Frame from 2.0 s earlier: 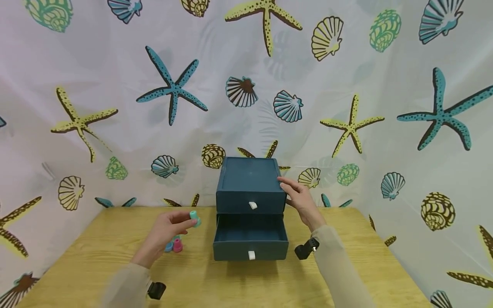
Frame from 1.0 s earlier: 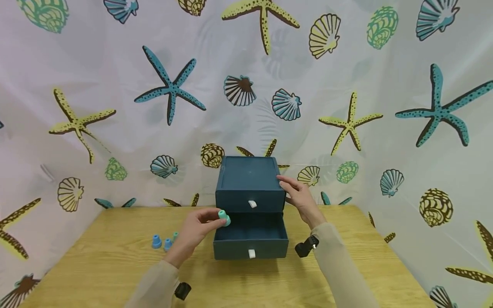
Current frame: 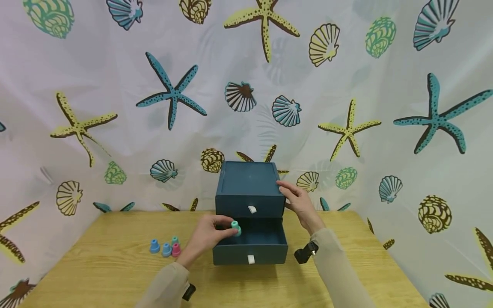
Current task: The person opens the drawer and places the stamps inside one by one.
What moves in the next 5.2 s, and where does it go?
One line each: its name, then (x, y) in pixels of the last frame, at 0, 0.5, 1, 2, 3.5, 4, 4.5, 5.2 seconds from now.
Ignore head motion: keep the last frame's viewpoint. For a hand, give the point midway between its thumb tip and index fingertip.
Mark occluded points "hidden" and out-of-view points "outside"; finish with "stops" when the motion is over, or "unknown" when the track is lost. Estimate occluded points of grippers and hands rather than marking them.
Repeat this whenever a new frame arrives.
mint green stamp: (236, 228) (235, 242) stops
left hand: (226, 220) (226, 220) (223, 217) (199, 218) (154, 218) (152, 222) (155, 229) (155, 233)

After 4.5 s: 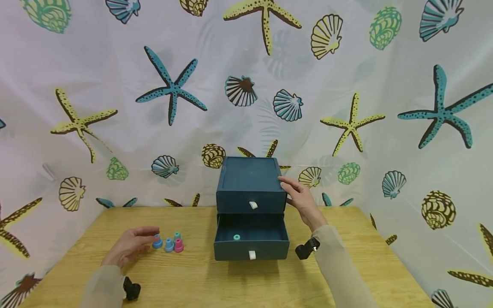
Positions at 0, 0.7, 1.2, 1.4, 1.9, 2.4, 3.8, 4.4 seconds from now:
blue stamp: (157, 241) (157, 242) (158, 239) (157, 235) (160, 226) (169, 223) (203, 223) (211, 219)
left hand: (157, 225) (157, 229) (157, 227) (157, 223) (161, 213) (168, 212) (197, 213) (204, 210)

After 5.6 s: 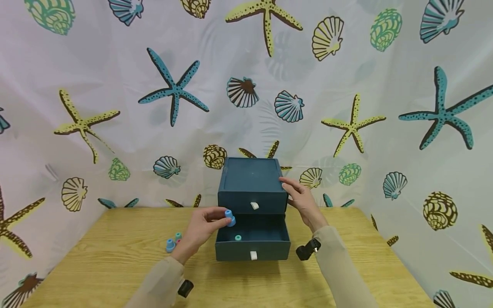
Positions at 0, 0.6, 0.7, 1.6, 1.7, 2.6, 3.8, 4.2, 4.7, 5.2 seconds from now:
blue stamp: (230, 218) (236, 220) (236, 220) (239, 222) (239, 222) (238, 230) stops
left hand: (220, 209) (226, 211) (226, 212) (229, 214) (229, 214) (227, 213) (200, 210) (191, 209) (181, 208) (175, 208)

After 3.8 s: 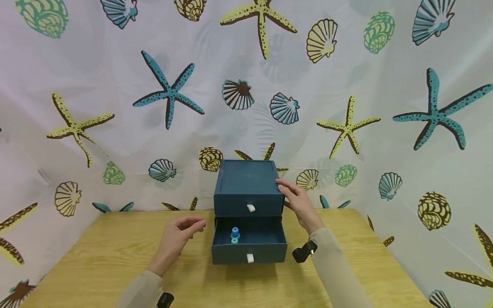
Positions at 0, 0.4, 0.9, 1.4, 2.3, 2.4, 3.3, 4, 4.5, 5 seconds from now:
left hand: (196, 213) (187, 212) (176, 211) (171, 211) (166, 221) (166, 223) (166, 235) (165, 237) (166, 235) (163, 226)

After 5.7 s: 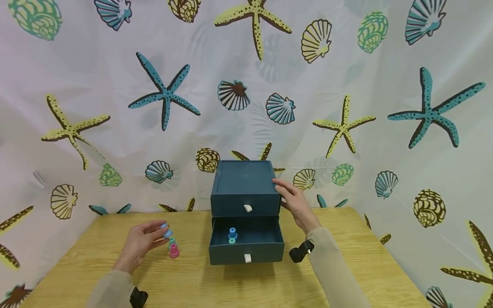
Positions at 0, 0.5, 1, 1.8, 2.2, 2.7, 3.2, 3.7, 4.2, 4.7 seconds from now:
light blue stamp: (166, 230) (173, 228) (183, 227) (195, 222) (200, 220) (208, 218) (217, 222) (221, 226) stops
left hand: (163, 217) (170, 216) (179, 216) (190, 212) (194, 211) (202, 210) (210, 213) (213, 218) stops

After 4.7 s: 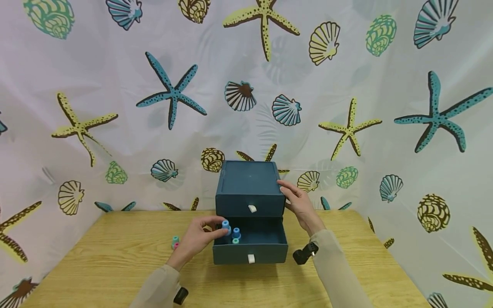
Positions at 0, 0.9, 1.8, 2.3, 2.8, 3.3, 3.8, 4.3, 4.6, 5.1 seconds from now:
left hand: (218, 219) (215, 218) (215, 217) (218, 220) (221, 225) (228, 237) (234, 246) (240, 249) (240, 247) (240, 242)

